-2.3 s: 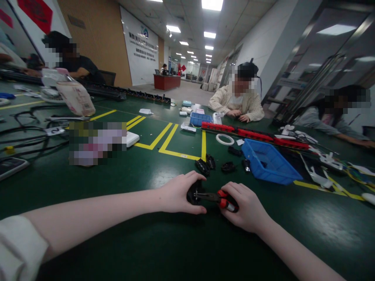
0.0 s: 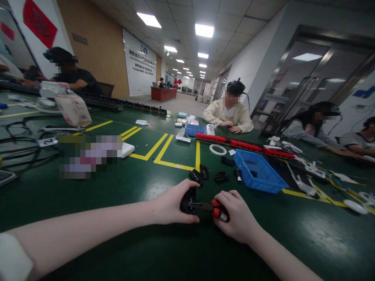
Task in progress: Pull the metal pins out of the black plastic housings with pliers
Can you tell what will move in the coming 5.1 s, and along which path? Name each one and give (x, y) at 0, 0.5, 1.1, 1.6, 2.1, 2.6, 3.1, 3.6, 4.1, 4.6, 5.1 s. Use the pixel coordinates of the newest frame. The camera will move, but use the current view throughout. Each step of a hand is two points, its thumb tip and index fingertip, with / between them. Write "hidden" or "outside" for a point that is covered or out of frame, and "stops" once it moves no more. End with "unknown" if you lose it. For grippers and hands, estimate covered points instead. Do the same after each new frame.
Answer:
red and black needle-nose pliers: (215, 208) (216, 209) (215, 208) (215, 209) (215, 207) (221, 204) stops
black plastic housing: (188, 201) (188, 202) (188, 201) (187, 202) (187, 199) (188, 193) (187, 202) (188, 201) stops
left hand: (199, 223)/(201, 187) (200, 223)/(201, 196) (197, 223)/(200, 186) (199, 222)/(199, 189) (198, 217)/(199, 184) (198, 210)/(192, 186) (195, 220)/(193, 202) (197, 217)/(192, 200) (197, 215)/(190, 202) (197, 213)/(191, 199) (199, 211)/(191, 202)
right hand: (218, 216)/(214, 206) (218, 216)/(215, 207) (218, 216)/(216, 207) (218, 217)/(215, 208) (217, 215)/(216, 206) (222, 210)/(222, 201) (221, 210)/(219, 200) (222, 209)/(220, 199) (221, 212)/(217, 196) (220, 211)/(219, 202) (220, 211)/(219, 202)

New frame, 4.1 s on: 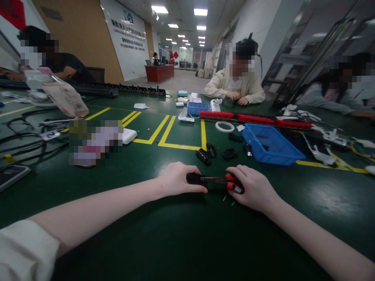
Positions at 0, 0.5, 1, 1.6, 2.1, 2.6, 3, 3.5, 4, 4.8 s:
right hand: (231, 187)/(226, 172) (230, 186)/(228, 178) (230, 186)/(228, 178) (230, 187)/(228, 179) (229, 187)/(228, 179) (229, 186)/(228, 179) (229, 187)/(227, 180) (230, 187)/(228, 179) stops

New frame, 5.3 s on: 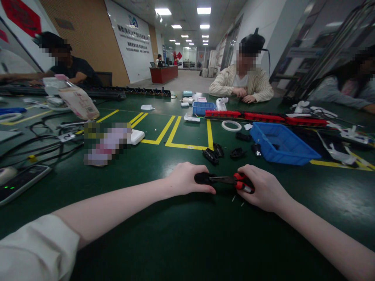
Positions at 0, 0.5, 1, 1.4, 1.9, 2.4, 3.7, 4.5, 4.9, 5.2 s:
red and black needle-nose pliers: (238, 181) (238, 182) (240, 180) (241, 171) (238, 173) (237, 172) (242, 165) (250, 172) (251, 177) (251, 177)
black plastic housing: (203, 179) (203, 179) (204, 179) (206, 180) (207, 186) (207, 185) (205, 174) (208, 183) (207, 184) (209, 187)
left hand: (216, 193)/(208, 181) (217, 193)/(204, 183) (218, 195)/(208, 182) (218, 195)/(210, 182) (218, 200)/(211, 181) (220, 197)/(211, 180) (208, 183)/(213, 163) (209, 186)/(210, 175) (203, 187)/(208, 181) (202, 187)/(212, 179)
right hand: (240, 187)/(238, 177) (240, 187)/(238, 177) (240, 183)/(239, 172) (237, 177)/(239, 164) (241, 179)/(237, 167) unknown

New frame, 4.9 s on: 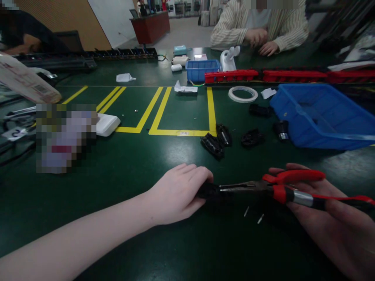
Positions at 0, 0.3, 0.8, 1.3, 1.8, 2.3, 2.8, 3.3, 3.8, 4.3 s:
red and black needle-nose pliers: (281, 190) (283, 190) (283, 184) (285, 196) (283, 190) (280, 191) (278, 193) (292, 200) (291, 201) (288, 181)
black plastic housing: (207, 191) (209, 194) (215, 194) (211, 195) (210, 192) (209, 191) (210, 190) (209, 193) (210, 197) (208, 196)
left hand: (201, 195)/(209, 186) (200, 194)/(215, 181) (200, 198)/(213, 181) (218, 207)/(204, 191) (217, 201)/(204, 190) (216, 199)/(205, 191) (225, 206)/(214, 181) (221, 207)/(225, 175) (223, 210)/(226, 186) (220, 206)/(223, 187)
right hand: (316, 193)/(290, 170) (315, 189)/(294, 170) (313, 183)/(301, 165) (317, 195)/(298, 170) (319, 195)/(299, 170) (305, 195)/(298, 172) (304, 201)/(307, 174) (330, 211)/(318, 178) (321, 208)/(314, 177) (313, 190)/(330, 148)

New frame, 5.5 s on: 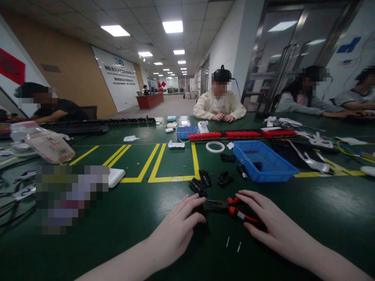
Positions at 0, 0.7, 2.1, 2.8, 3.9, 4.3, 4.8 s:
red and black needle-nose pliers: (234, 208) (235, 208) (236, 229) (236, 231) (236, 230) (237, 229) (235, 232)
black plastic housing: (197, 211) (196, 218) (200, 224) (201, 227) (201, 228) stops
left hand: (185, 229)/(206, 226) (202, 233)/(198, 207) (199, 238)/(208, 208) (203, 243)/(209, 216) (207, 243)/(205, 220) (207, 242)/(204, 221) (208, 250)/(205, 220)
right hand: (246, 223)/(235, 195) (252, 229)/(263, 225) (245, 240)/(236, 212) (244, 241)/(236, 216) (243, 239)/(237, 217) (244, 235)/(237, 214) (243, 242)/(236, 219)

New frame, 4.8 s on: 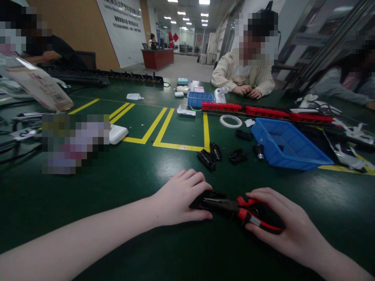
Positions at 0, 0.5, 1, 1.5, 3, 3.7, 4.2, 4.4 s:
red and black needle-nose pliers: (244, 209) (244, 215) (243, 216) (245, 216) (243, 217) (255, 202) stops
black plastic housing: (207, 201) (207, 206) (204, 208) (207, 206) (206, 206) (221, 190) stops
left hand: (212, 219)/(211, 192) (214, 225)/(199, 203) (213, 232)/(195, 208) (212, 224)/(200, 203) (213, 224)/(202, 202) (232, 207)/(217, 191) stops
right hand: (249, 219)/(246, 197) (248, 229)/(246, 201) (249, 229)/(246, 204) (250, 229)/(246, 205) (253, 226)/(244, 204) (258, 212)/(255, 193) stops

